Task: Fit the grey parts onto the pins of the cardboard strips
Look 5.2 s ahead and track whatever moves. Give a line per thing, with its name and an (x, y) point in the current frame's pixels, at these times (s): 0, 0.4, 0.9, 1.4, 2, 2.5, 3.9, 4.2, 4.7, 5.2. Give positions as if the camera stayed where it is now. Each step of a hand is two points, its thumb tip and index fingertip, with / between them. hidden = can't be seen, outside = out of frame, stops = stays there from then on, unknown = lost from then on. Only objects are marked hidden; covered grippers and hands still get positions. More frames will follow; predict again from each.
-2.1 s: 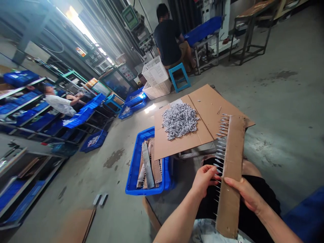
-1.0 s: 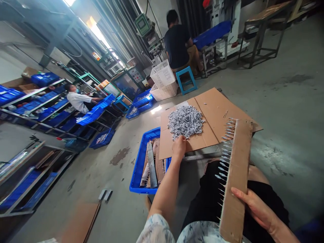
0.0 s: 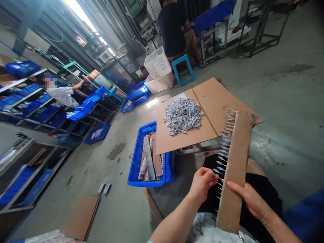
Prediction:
small grey part: (216, 171) (214, 175) (217, 179) (219, 176) hidden hidden hidden hidden hidden hidden
small grey part: hidden hidden hidden hidden hidden (198, 166) (214, 178) (215, 180) hidden hidden
left hand: (213, 171)/(210, 174) (212, 170)/(209, 173) (214, 173)/(211, 176) (217, 172)/(213, 176) (186, 131)/(187, 131) (196, 156)/(195, 160) (216, 177)/(211, 180) (217, 180)/(211, 182) (198, 153)/(196, 155) (186, 138)/(187, 139)
right hand: (227, 181)/(223, 182) (227, 181)/(223, 181) (227, 181)/(222, 182) (224, 180)/(224, 182) (226, 184)/(222, 185) (226, 188)/(221, 188) (225, 189)/(223, 191) (224, 187)/(224, 189) (225, 184)/(223, 186) (223, 186)/(219, 187)

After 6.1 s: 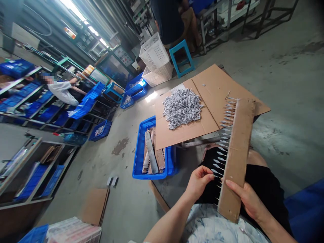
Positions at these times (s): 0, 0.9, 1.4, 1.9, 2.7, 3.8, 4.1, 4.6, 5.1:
left hand: (216, 177)/(212, 175) (216, 177)/(213, 175) (219, 177)/(212, 175) (207, 163)/(203, 163) (181, 131)/(183, 129) (218, 178)/(215, 182) (213, 178)/(214, 178) (212, 172)/(209, 178) (212, 171)/(209, 178)
right hand: (226, 180)/(223, 180) (226, 180)/(223, 180) (225, 180)/(224, 181) (225, 176)/(224, 178) (224, 180)/(221, 180) (225, 185)/(221, 187) (224, 183)/(221, 182) stops

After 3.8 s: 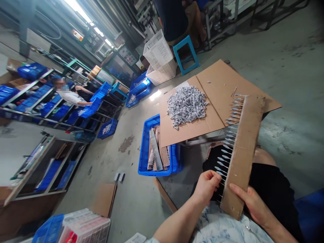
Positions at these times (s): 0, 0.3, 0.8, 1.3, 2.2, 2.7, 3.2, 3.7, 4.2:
left hand: (222, 177)/(220, 181) (218, 177)/(218, 177) (217, 171)/(213, 177) (216, 170)/(214, 176) (218, 168)/(217, 174) (181, 127)/(181, 126) (215, 174)/(214, 175) (219, 180)/(218, 179) (222, 181)/(219, 179)

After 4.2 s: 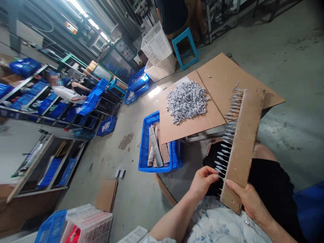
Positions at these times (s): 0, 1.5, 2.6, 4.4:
left hand: (221, 176)/(218, 174) (218, 175)/(216, 179) (224, 182)/(219, 184) (204, 160)/(203, 160)

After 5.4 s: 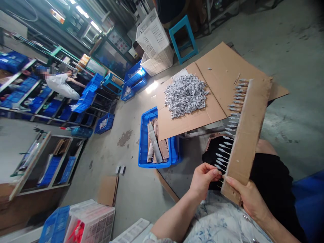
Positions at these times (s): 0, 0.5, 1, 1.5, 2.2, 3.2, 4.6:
small grey part: hidden hidden hidden (212, 171) (214, 175) (217, 177) hidden
left hand: (219, 170)/(215, 171) (189, 134)/(188, 134) (181, 119)/(182, 119) (212, 169)/(212, 170) (216, 177)/(213, 174) (217, 177)/(215, 173) (177, 118)/(179, 117)

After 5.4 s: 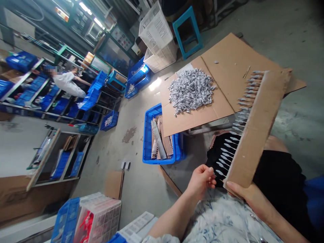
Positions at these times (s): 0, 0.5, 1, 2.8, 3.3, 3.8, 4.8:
cardboard strip with pins: (257, 134) (256, 133) (256, 133) (210, 114) (228, 121) (248, 120) (244, 130)
right hand: (227, 182)/(227, 183) (226, 183)/(225, 183) (225, 183)/(225, 185) (210, 124)/(208, 119) (233, 119)/(230, 116) (251, 122)/(252, 120) (233, 134)/(228, 135)

